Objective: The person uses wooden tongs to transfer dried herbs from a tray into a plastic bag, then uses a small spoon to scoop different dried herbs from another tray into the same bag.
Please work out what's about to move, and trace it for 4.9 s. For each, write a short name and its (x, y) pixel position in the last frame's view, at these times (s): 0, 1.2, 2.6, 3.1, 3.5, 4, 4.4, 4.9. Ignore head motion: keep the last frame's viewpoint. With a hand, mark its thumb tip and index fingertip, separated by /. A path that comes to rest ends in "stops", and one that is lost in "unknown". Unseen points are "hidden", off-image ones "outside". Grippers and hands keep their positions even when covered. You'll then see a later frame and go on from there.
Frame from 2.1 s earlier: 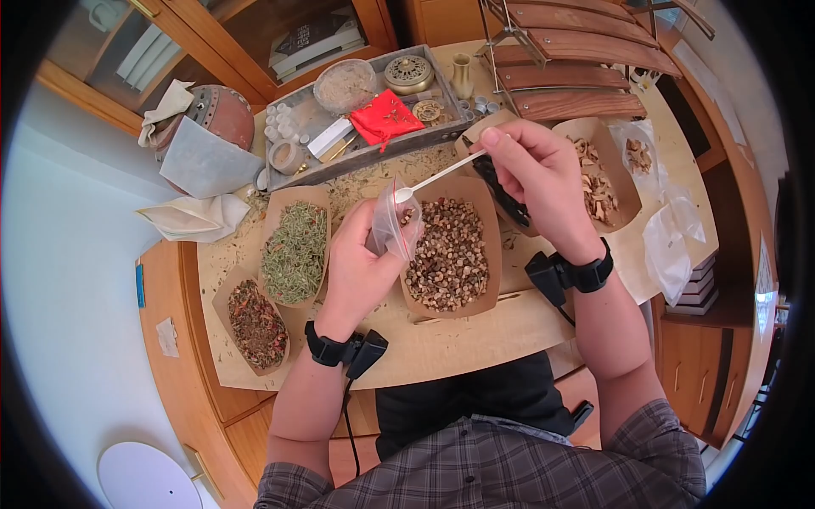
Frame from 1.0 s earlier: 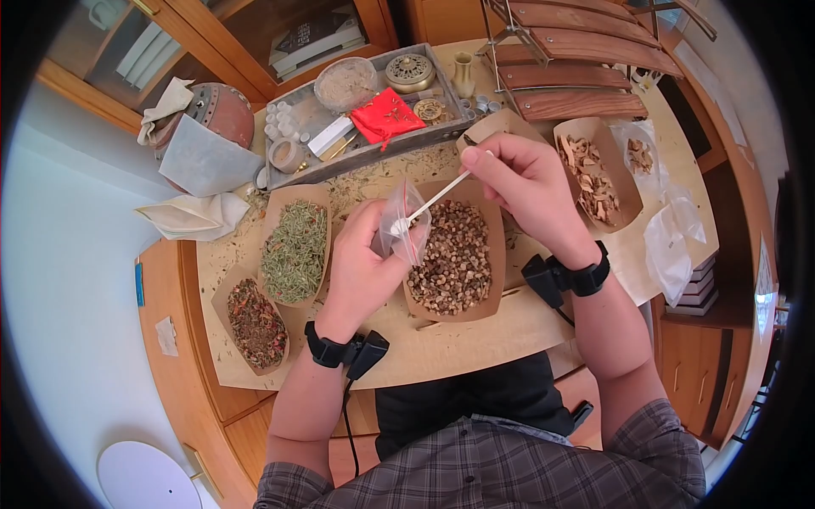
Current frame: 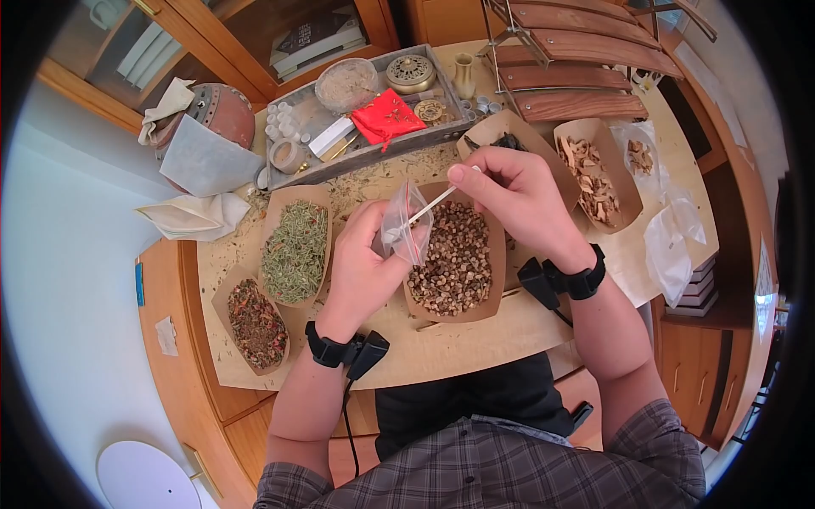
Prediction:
small clear zip bag: (404, 225) (403, 225) (390, 216) stops
small white long-handled spoon: (433, 202) (471, 195) (463, 181) (453, 215) (453, 222) (450, 225) stops
left hand: (420, 235)/(404, 214) (417, 235)/(404, 214) (411, 224)/(395, 199) (411, 225)/(393, 199) (411, 224)/(395, 199) (410, 225)/(394, 198) (410, 225)/(394, 199) (409, 228)/(397, 207)
right hand: (452, 172)/(461, 191) (495, 148)/(501, 168) (470, 154)/(486, 171) (455, 184)/(481, 197) (451, 193)/(479, 204) (449, 199)/(476, 206) (448, 201)/(477, 209) (447, 205)/(475, 212)

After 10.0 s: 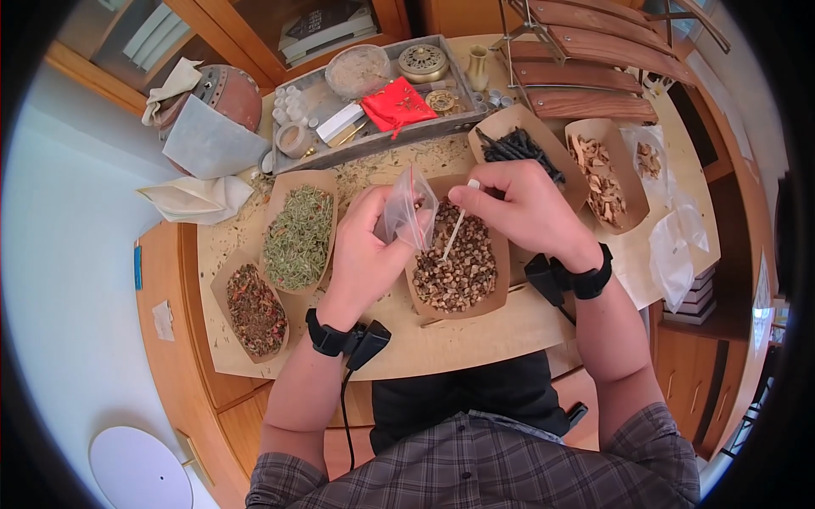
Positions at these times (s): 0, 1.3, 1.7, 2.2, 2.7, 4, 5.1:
small white long-handled spoon: (458, 223) (479, 151) (485, 164) (463, 204) (467, 218) (462, 213) (460, 216)
right hand: (456, 196)/(482, 207) (510, 124)/(503, 151) (499, 131)/(509, 158) (466, 172)/(487, 188) (466, 179)/(483, 195) stops

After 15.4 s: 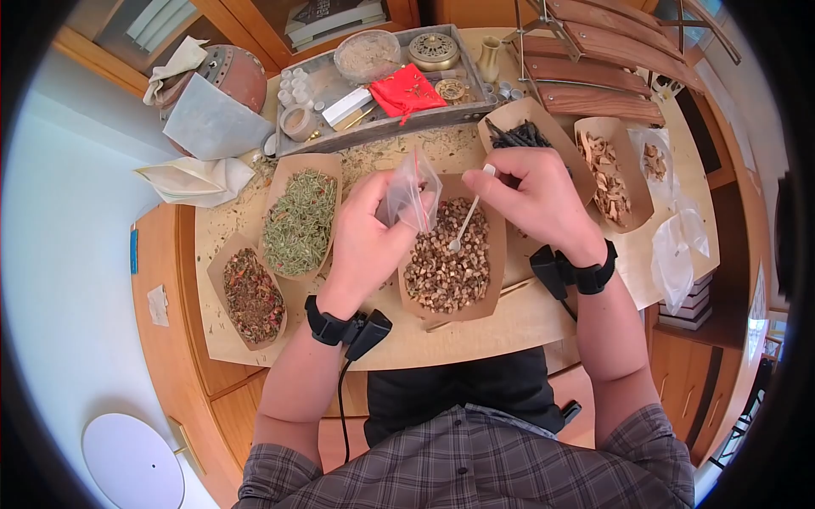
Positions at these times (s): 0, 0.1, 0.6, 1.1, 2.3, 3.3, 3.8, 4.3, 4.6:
small white long-handled spoon: (472, 209) (471, 202) (471, 186) (475, 178) (477, 174) (468, 185) stops
right hand: (471, 176)/(503, 189) (474, 171)/(503, 184) (480, 158)/(505, 171) (484, 149)/(508, 166) (485, 145)/(507, 166) (476, 158)/(506, 173) stops

